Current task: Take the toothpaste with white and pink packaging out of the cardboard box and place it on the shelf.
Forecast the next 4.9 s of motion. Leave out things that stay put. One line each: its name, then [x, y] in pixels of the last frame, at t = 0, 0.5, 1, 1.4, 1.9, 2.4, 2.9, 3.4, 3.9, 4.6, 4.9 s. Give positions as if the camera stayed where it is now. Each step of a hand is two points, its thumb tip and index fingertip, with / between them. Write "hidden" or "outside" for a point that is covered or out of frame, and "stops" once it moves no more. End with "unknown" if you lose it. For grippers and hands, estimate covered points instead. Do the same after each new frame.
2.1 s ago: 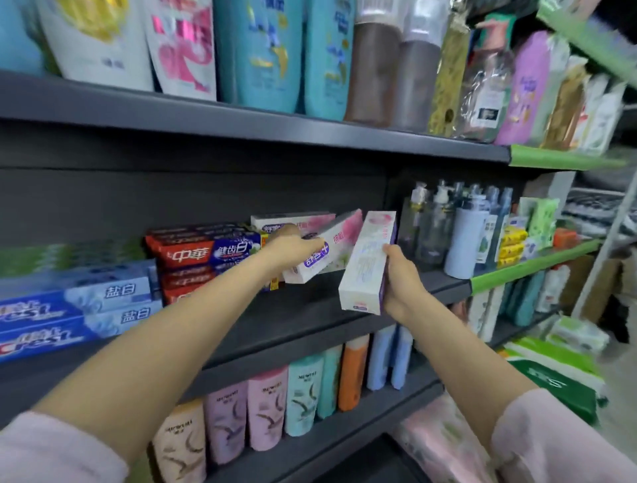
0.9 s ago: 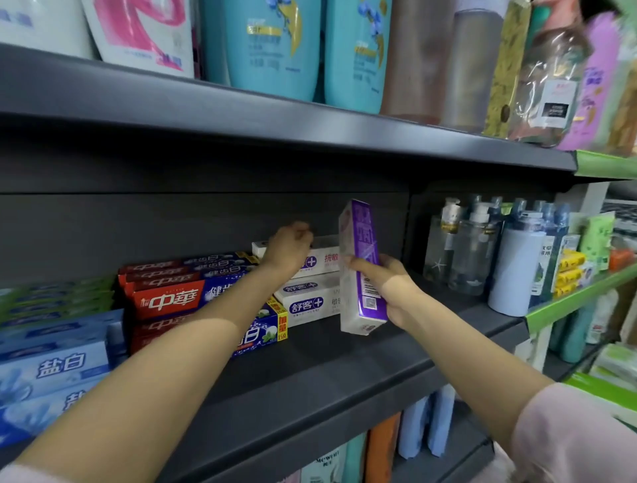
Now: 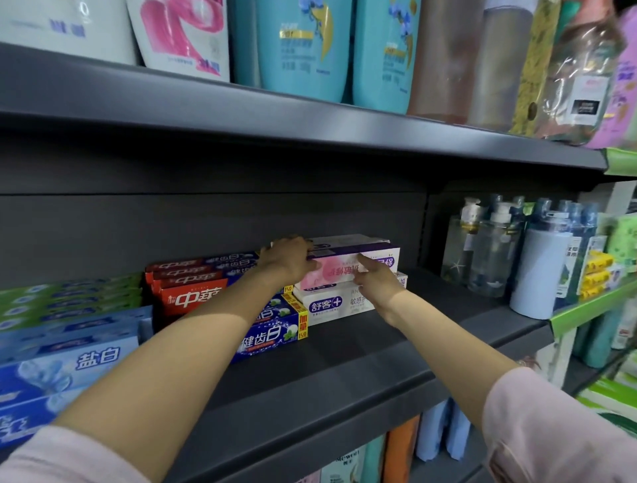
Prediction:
white and pink toothpaste box: [348, 264] [346, 241] [372, 251] [350, 264] stops
left hand: [321, 259]/[313, 244] [341, 203]/[318, 220] [362, 263]/[367, 234] [324, 267]/[332, 242] [391, 302]/[387, 288] outside outside outside outside [624, 423]/[594, 385] [623, 320]/[589, 285]
right hand: [356, 279]/[357, 257] [357, 269]/[371, 238] [374, 236]/[368, 257] [358, 277]/[356, 261] [456, 329]/[435, 313] outside outside outside outside outside outside

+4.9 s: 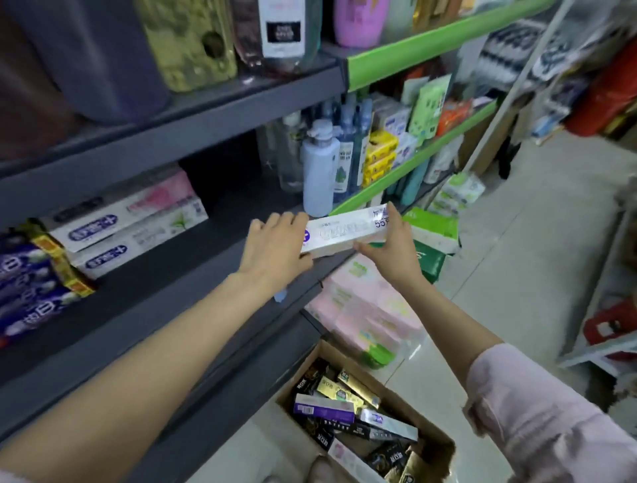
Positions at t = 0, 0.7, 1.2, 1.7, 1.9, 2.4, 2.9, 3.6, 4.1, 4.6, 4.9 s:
white toothpaste box with green leaf: [340, 230] [169, 239] [150, 241] [146, 248] stops
white and pink toothpaste box with purple side: [324, 409] [324, 409] [324, 409] [324, 409] [324, 409] [324, 409] [335, 394] [332, 383] [319, 381] [312, 366] [299, 338]
gold toothpaste box: [339, 393] [339, 393] [339, 393] [339, 393] [339, 393] [339, 393] [339, 393] [339, 393] [333, 388] [341, 374] [347, 351]
left hand: [313, 252]/[305, 219] [144, 263]/[124, 235] [133, 290]/[127, 245] [156, 270]/[148, 252] [216, 300]/[212, 295] [305, 372]/[297, 367] [320, 396]/[311, 388] [324, 405]/[312, 393] [324, 396]/[311, 387] [320, 380]/[311, 379] [322, 351]/[302, 350]
right hand: [356, 241]/[389, 201] [209, 236]/[213, 204] [198, 249]/[190, 209] [211, 253]/[200, 233] [252, 289]/[242, 287] [350, 374]/[341, 361] [348, 395]/[341, 382] [344, 385]/[347, 370] [341, 398]/[341, 377] [326, 374]/[337, 357] [323, 353]/[331, 328]

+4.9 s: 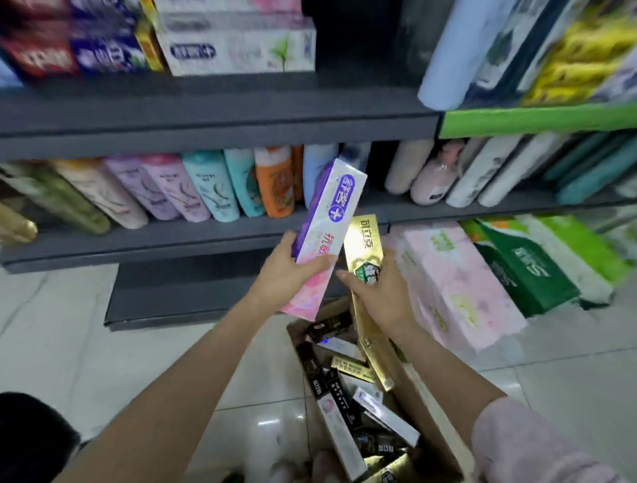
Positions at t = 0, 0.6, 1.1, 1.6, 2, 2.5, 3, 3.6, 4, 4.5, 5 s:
white and pink toothpaste box with purple side: [324, 239] outside outside outside outside outside outside outside stops
gold toothpaste box: [365, 271] [353, 10] outside outside outside outside outside outside outside outside outside
left hand: [337, 259]/[317, 248] [257, 5]/[248, 43] outside outside [237, 4]/outside outside [263, 27]/outside [262, 28]/outside [242, 23]/outside [235, 21]/outside outside
right hand: [339, 271]/[366, 254] [281, 2]/[339, 23] outside outside [307, 15]/outside outside outside [336, 18]/outside [325, 12]/outside [316, 16]/outside outside

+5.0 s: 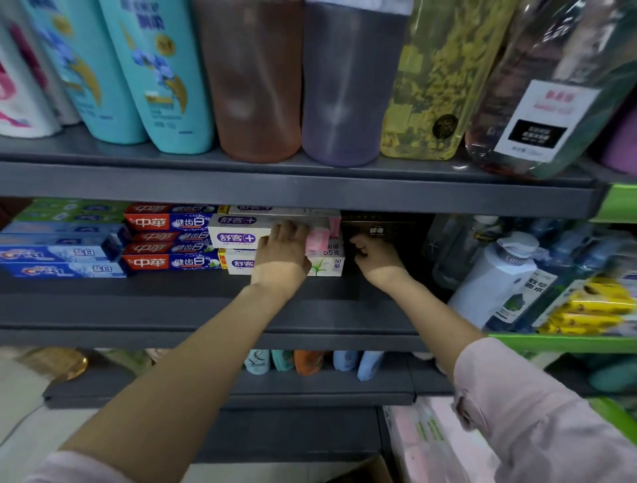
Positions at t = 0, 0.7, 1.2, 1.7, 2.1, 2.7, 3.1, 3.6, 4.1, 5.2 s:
gold toothpaste box: outside outside outside outside outside outside outside outside outside [370, 270]
white and peach tea toothpaste box: outside outside outside outside outside outside outside outside outside [302, 267]
left hand: [303, 255]/[304, 227] outside outside outside outside outside outside outside outside [327, 262]/[303, 229]
right hand: [361, 255]/[350, 241] outside outside outside outside outside outside outside outside [378, 284]/[374, 252]

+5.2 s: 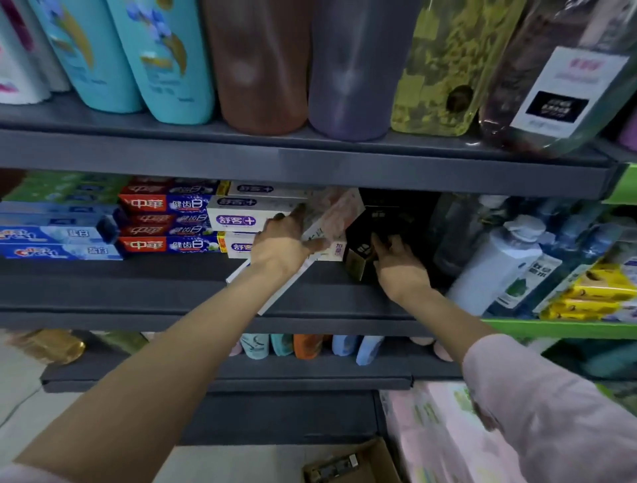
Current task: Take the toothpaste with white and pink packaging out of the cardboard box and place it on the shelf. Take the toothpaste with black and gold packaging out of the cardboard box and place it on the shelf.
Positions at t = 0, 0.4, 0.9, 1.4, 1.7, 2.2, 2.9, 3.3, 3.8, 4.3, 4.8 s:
gold toothpaste box: [370, 249] [371, 228] [378, 228] [385, 228] stops
white and peach tea toothpaste box: [304, 244] [300, 236] [288, 233] [284, 246] [275, 253] [276, 255] [275, 266] stops
left hand: [329, 240]/[305, 207] [325, 233]/[304, 193] [308, 260]/[292, 214] [240, 266]/[222, 241] [237, 258]/[217, 234] [230, 250]/[216, 240] [274, 416]/[280, 422] outside outside outside outside
right hand: [378, 263]/[375, 232] [355, 233]/[371, 223] [342, 230]/[351, 199] [336, 234]/[343, 225] [336, 248]/[338, 251] [334, 253]/[337, 246] [346, 426]/[335, 418] outside outside outside outside

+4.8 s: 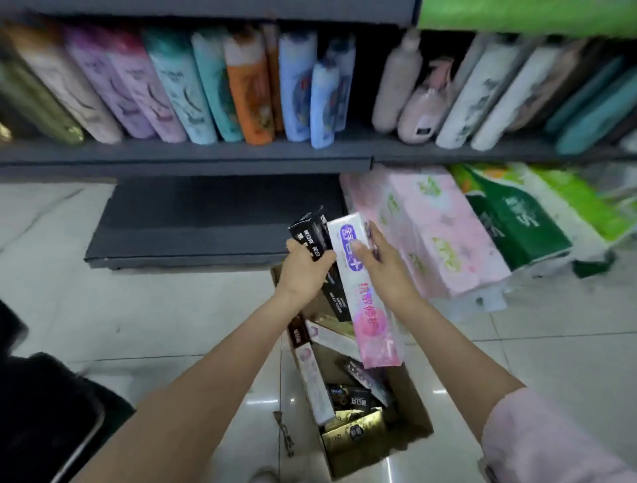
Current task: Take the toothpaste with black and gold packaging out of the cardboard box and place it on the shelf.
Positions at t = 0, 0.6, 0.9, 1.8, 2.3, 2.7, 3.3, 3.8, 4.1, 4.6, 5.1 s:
white and pink toothpaste box: [364, 291] outside outside outside outside outside outside outside hidden hidden hidden
black and gold toothpaste box: [323, 264] outside outside outside outside outside outside outside hidden hidden hidden
left hand: [332, 245]/[310, 246] outside outside outside outside outside outside [238, 136]/[240, 148] [303, 280]/[301, 284] [327, 339]/[322, 321] [321, 335]/[324, 321]
right hand: [350, 241]/[358, 218] outside outside outside outside outside outside [320, 161]/[316, 176] [357, 304]/[357, 305] [346, 346]/[351, 320] [338, 352]/[347, 312]

